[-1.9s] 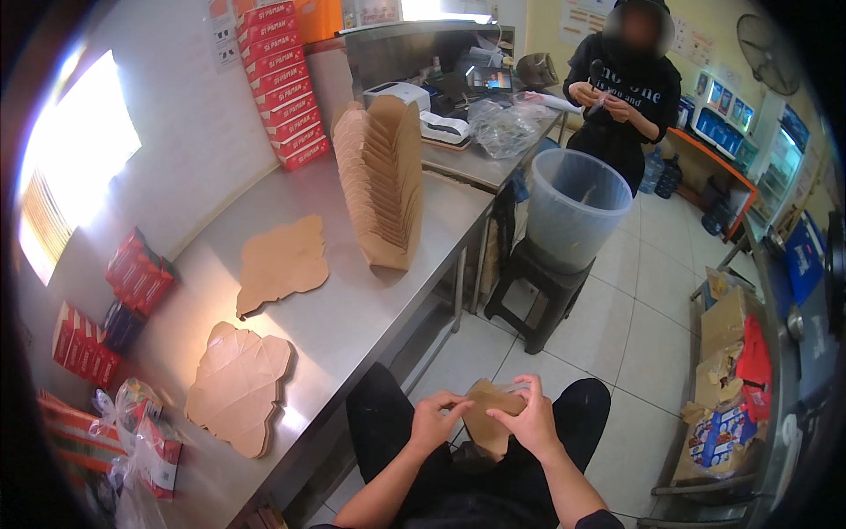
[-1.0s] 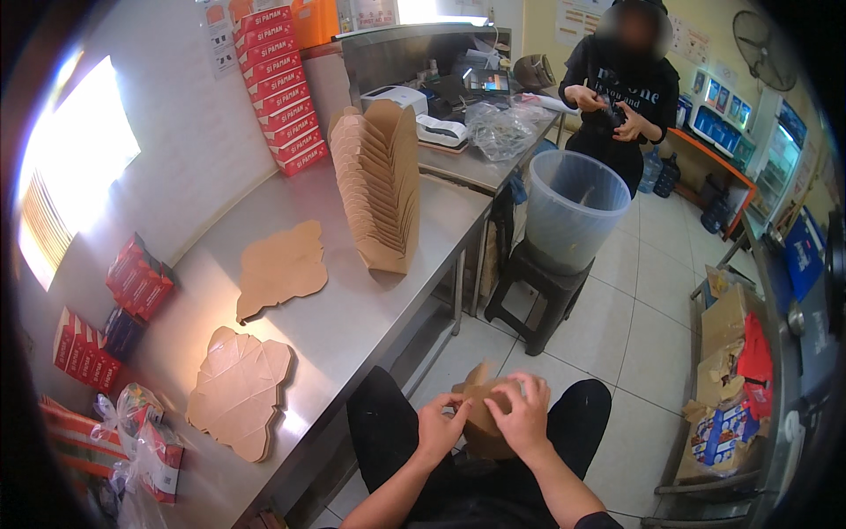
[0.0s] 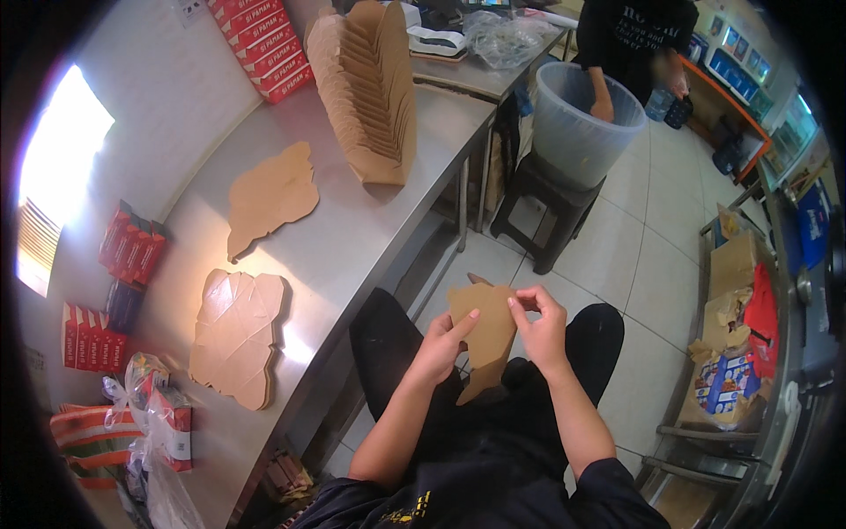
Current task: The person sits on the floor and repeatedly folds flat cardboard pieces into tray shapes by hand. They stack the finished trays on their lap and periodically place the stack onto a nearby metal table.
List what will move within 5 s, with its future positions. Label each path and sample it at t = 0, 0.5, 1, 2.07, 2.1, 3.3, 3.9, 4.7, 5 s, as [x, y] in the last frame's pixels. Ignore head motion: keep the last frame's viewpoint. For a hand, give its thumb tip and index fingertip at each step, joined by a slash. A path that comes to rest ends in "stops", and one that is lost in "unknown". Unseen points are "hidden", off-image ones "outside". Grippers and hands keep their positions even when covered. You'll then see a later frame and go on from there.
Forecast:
brown cardboard tray: [484, 333] [482, 336] [484, 335] [483, 343] [483, 342] [484, 305] [494, 309] [474, 329] [470, 329]
left hand: [475, 314]/[480, 308] [473, 309]/[485, 309] [472, 313]/[485, 309] [482, 330]/[491, 325] [480, 326]/[490, 323] [470, 311]/[485, 313] [483, 320]/[499, 321] [473, 325]/[488, 318] [474, 329]/[488, 323]
right hand: [512, 300]/[517, 295] [491, 313]/[505, 306] [498, 308]/[508, 307] [498, 332]/[511, 320] [497, 331]/[511, 319] [502, 320]/[508, 326] [513, 331]/[524, 319] [508, 333]/[510, 310] [504, 336]/[512, 315]

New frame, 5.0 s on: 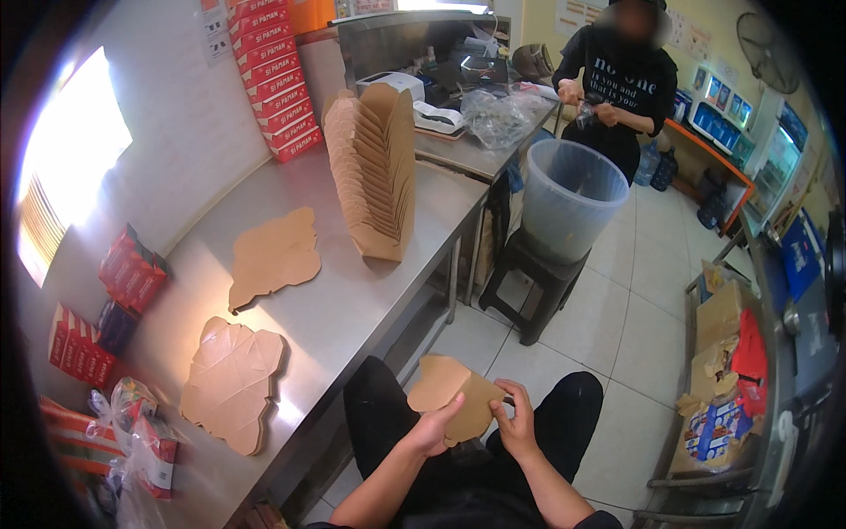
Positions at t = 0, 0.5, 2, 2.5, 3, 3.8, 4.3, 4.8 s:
brown cardboard tray: [457, 397] [477, 414] [463, 382] [466, 394] [464, 388] [464, 416] [458, 407] [463, 406]
left hand: [461, 397]/[474, 391] [483, 453]/[488, 438] [451, 387]/[465, 382] [457, 397]/[471, 386] [445, 386]/[465, 381] [455, 394]/[469, 401] [460, 405]/[463, 397] [464, 407]/[466, 398]
right hand: [489, 403]/[497, 384] [494, 399]/[492, 390] [484, 398]/[494, 401] [478, 403]/[487, 376] [482, 403]/[495, 387] [476, 393]/[477, 386] [473, 396]/[476, 390] [469, 393]/[480, 380]

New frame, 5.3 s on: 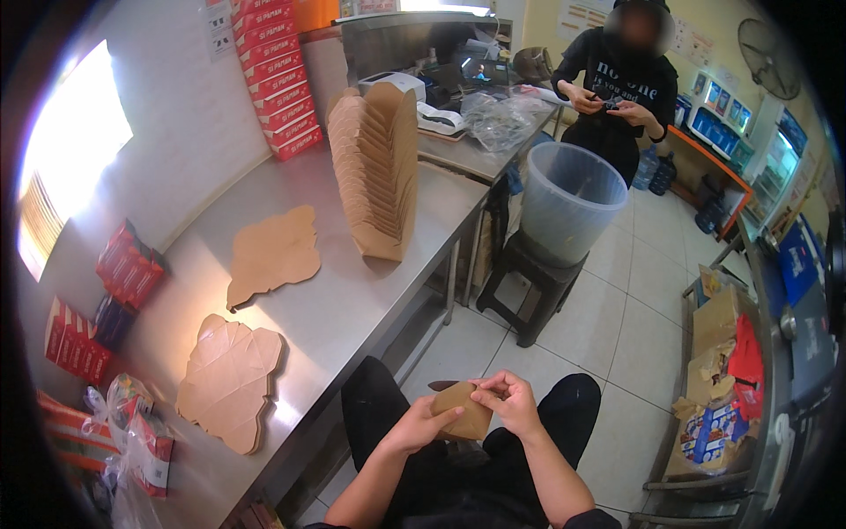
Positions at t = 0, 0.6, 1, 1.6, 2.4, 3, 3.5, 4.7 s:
brown cardboard tray: [461, 410] [462, 425] [451, 438] [488, 364] [488, 382] [537, 378] [661, 355] [617, 387]
stack of nested cardboard trays: [375, 172] [375, 172] [375, 172] [375, 172] [375, 172] [373, 169] [549, 336] [541, 378]
left hand: [463, 410]/[467, 402] [465, 429]/[473, 409] [470, 453]/[479, 435] [466, 398]/[446, 385] [469, 415]/[465, 400] [403, 212]/[335, 194] [499, 377]/[491, 316] [490, 407]/[499, 355]
right hand: [475, 392]/[481, 388] [480, 417]/[483, 406] [472, 452]/[473, 418] [492, 387]/[499, 346] [530, 372]/[528, 360] [539, 391]/[540, 377] [647, 378]/[649, 371] [603, 399]/[601, 390]

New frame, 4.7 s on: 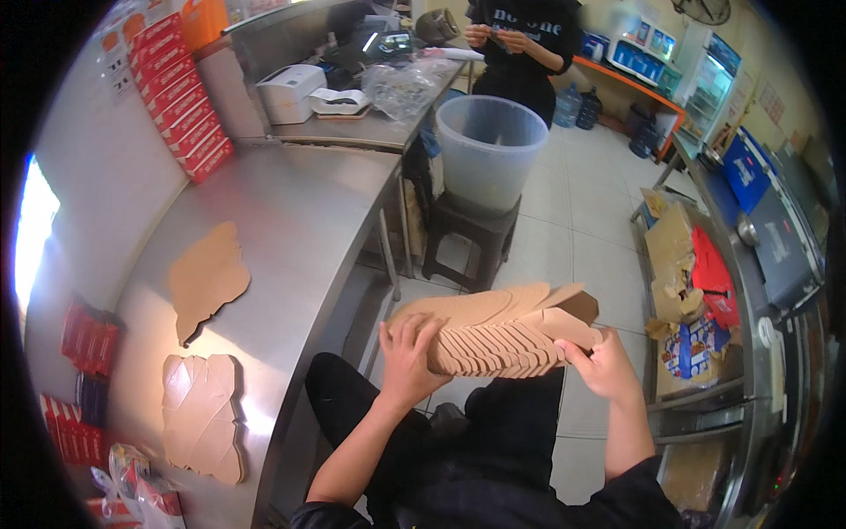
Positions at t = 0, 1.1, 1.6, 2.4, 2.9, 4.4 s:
stack of nested cardboard trays: [489, 333] [491, 416] [483, 427] [484, 430] [483, 428] [440, 375]
left hand: [451, 373]/[442, 320] [443, 447]/[452, 395] [446, 445]/[456, 400] [447, 441]/[458, 401] [443, 445]/[452, 401] [387, 392]/[414, 380]
right hand: [559, 341]/[556, 332] [552, 400]/[536, 383] [537, 426]/[519, 412] [525, 438]/[507, 421] [517, 436]/[499, 416] [465, 404]/[476, 334]

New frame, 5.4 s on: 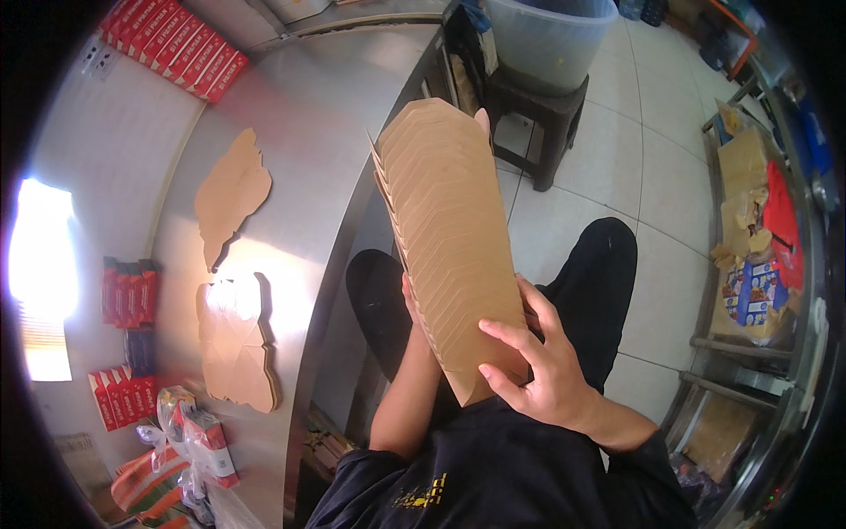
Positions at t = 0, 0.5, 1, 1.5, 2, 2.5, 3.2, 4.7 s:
stack of nested cardboard trays: [449, 245] [451, 245] [454, 247] [451, 247] [453, 247] [455, 248] [464, 253] [477, 260]
right hand: [487, 366]/[487, 323] [486, 368]/[486, 313] [487, 366]/[490, 296] [486, 368]/[489, 311] [487, 366]/[493, 296] [490, 364]/[496, 293] [493, 361]/[500, 287] [504, 337]/[517, 256]

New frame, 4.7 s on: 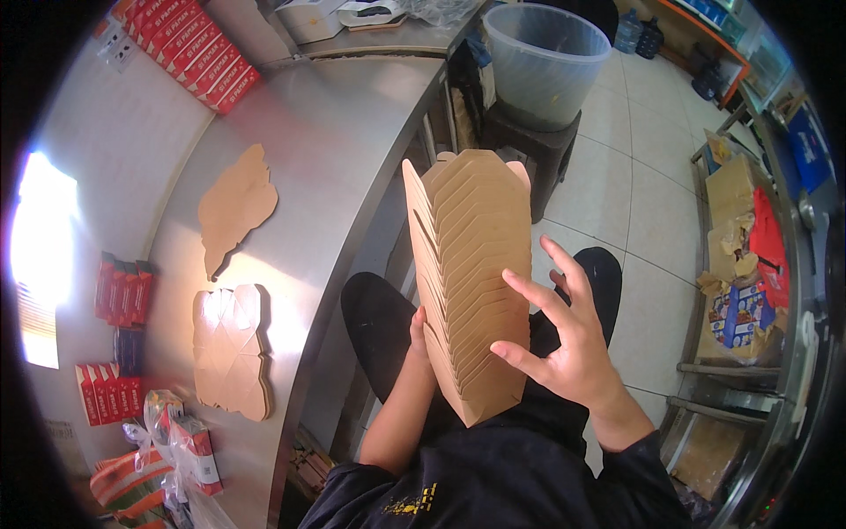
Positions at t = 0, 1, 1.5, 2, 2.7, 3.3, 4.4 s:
stack of nested cardboard trays: [471, 280] [474, 287] [476, 288] [479, 294] [484, 296] [458, 233] [300, 81]
right hand: [494, 351]/[507, 277] [499, 333]/[518, 259] unknown

